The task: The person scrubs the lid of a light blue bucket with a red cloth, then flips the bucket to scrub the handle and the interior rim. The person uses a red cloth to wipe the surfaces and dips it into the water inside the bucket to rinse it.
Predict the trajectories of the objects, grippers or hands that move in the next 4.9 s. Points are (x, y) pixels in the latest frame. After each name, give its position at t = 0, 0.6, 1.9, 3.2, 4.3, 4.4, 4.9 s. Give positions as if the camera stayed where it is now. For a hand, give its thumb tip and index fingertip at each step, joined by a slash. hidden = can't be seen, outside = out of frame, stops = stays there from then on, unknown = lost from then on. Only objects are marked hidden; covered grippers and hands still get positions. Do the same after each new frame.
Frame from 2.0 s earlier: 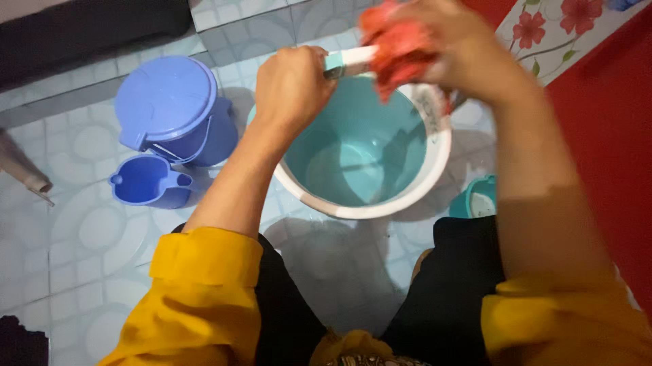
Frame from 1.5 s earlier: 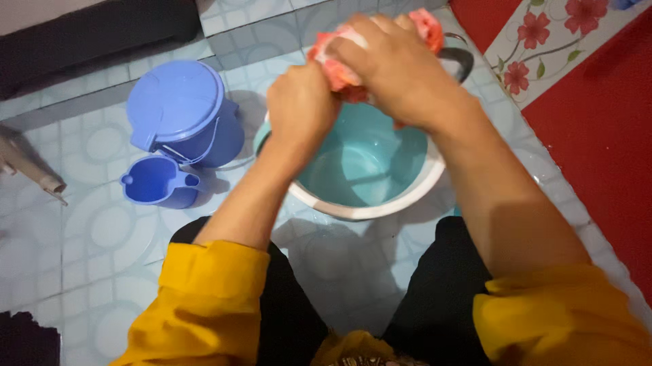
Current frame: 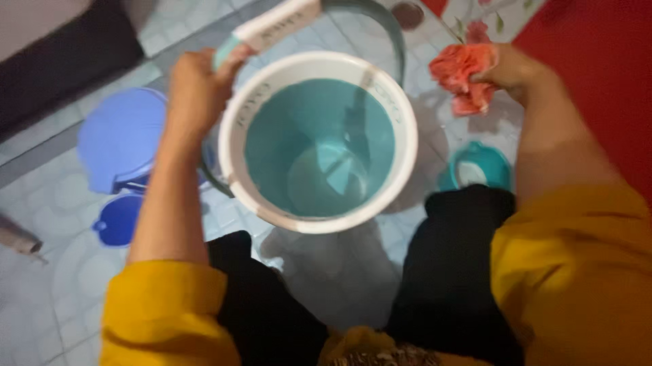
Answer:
teal bucket with white rim and handle: (319, 142) (306, 135) (312, 148) (309, 142) stops
red cloth: (465, 75) hidden (286, 42) (376, 4) (264, 54) (295, 22) (305, 14)
left hand: (247, 47)/(227, 76) (216, 43)/(200, 64) (255, 90)/(254, 94) (254, 75)/(250, 79) (225, 54)/(245, 94) stops
right hand: (466, 84)/(457, 62) (453, 162)/(457, 161) (288, 36)/(262, 16) outside (280, 45)/(238, 26) (298, 33)/(261, 9) (296, 25)/outside

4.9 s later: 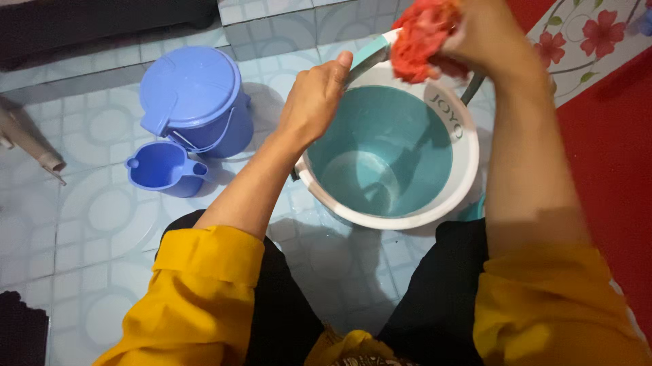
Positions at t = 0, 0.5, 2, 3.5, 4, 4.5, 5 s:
red cloth: (423, 38) (419, 43) (489, 43) (346, 63) (357, 54) (368, 45) (378, 36)
left hand: (344, 54)/(340, 92) (344, 57)/(342, 95) (366, 74)/(345, 88) (358, 86)/(344, 82) (366, 78)/(352, 85) (366, 80)/(352, 83) (359, 83)/(343, 89)
right hand: (411, 45)/(397, 19) (414, 43)/(413, 20) (498, 44)/(498, 21) (366, 60)/(366, 27) unknown

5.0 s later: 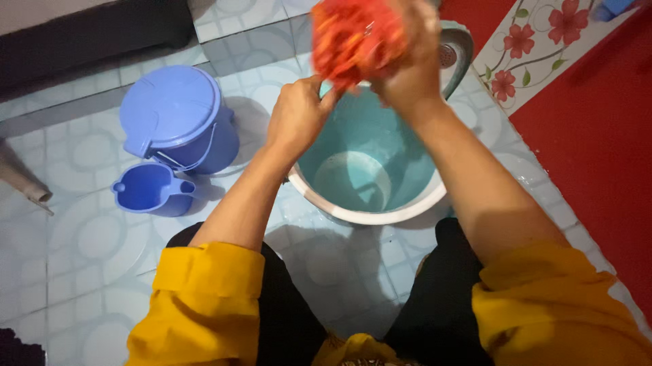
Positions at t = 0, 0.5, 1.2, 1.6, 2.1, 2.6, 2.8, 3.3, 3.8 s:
red cloth: (354, 41) (389, 33) (415, 28) (438, 17) (472, 19) (460, 20) (434, 19) (432, 24) (395, 27)
left hand: (341, 87)/(325, 95) (346, 81)/(329, 91) (345, 80)/(325, 96) (346, 80)/(325, 97) (344, 79)/(326, 94) (340, 75)/(323, 89) (341, 74)/(326, 67) (316, 56)/(330, 81) (303, 57)/(331, 88)
right hand: (368, 53)/(398, 12) (397, 37)/outside (411, 35)/outside (423, 32)/(440, 15) (453, 44)/(454, 32) (442, 47)/(452, 23) (435, 37)/(443, 7) (428, 37)/outside (376, 44)/outside

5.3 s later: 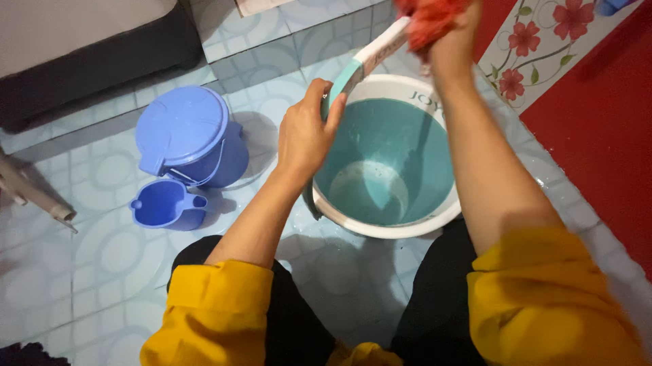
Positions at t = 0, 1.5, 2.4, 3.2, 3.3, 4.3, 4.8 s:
teal bucket with white rim and handle: (385, 157) (380, 160) (387, 158) (383, 158) (384, 159) (382, 161) (377, 168)
red cloth: (432, 20) (449, 71) (463, 62) (444, 65) (446, 65) (447, 88) (441, 58)
left hand: (344, 96)/(330, 89) (368, 90)/(337, 87) (374, 88)/(342, 91) (370, 91)/(340, 94) (370, 92)/(340, 94) (350, 84)/(330, 89) (317, 88)/(307, 107)
right hand: (424, 11)/(422, 3) (443, 68)/(440, 37) (481, 61)/(450, 33) (455, 52)/(447, 38) (454, 52)/(445, 39) (474, 74)/(466, 57) (448, 49)/(441, 41)

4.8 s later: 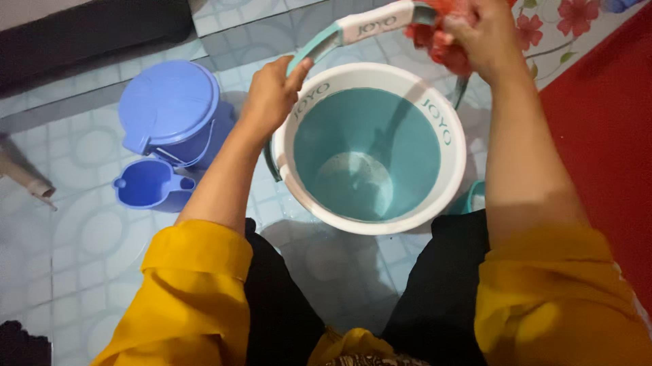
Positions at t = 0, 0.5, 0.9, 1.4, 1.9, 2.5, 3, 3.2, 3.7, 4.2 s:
red cloth: (442, 35) (344, 39) (343, 61) (325, 67) (321, 63) (356, 62) (311, 71) (328, 66) (338, 92) (356, 75)
left hand: (308, 58)/(298, 80) (323, 99)/(314, 83) (329, 101)/(322, 75) (296, 122)/(287, 123) (327, 69)/(291, 20) (320, 61)/(319, 34) (286, 34)/(295, 67) (327, 81)/(304, 87) (324, 107)/(311, 95) (348, 86)/(324, 67)
right hand: (450, 24)/(444, 15) (341, 50)/(340, 37) (338, 69)/(345, 40) (323, 69)/(319, 61) (327, 79)/(325, 24) (420, 1)/(418, 19) (428, 0)/(420, 19) outside/(422, 18) outside/(416, 18) (421, 4)/(417, 21)

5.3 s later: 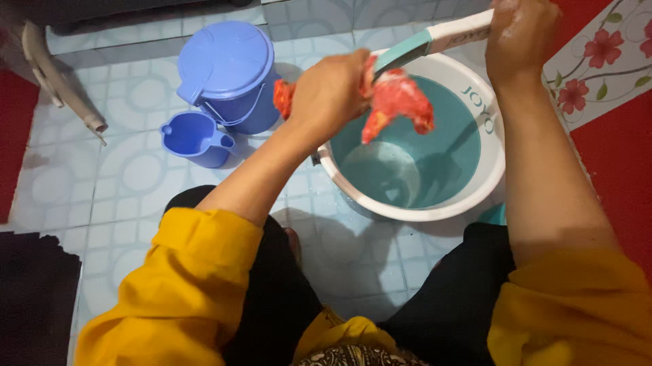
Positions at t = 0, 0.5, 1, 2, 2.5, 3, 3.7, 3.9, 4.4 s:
red cloth: (385, 99) (338, 137) (354, 72) (342, 71) (330, 119) (338, 63) (330, 31) (379, 19) (431, 27)
left hand: (375, 77)/(366, 64) (330, 136)/(321, 119) (416, 63)/(401, 42) (419, 52)/(407, 30) (333, 117)/(319, 106) (424, 40)/(415, 17) outside outside outside
right hand: (508, 1)/(501, 18) (517, 3)/(509, 22) (513, 2)/(507, 21) (522, 0)/(515, 18) (523, 5)/(515, 20) outside/(508, 11) outside (432, 27)/outside outside

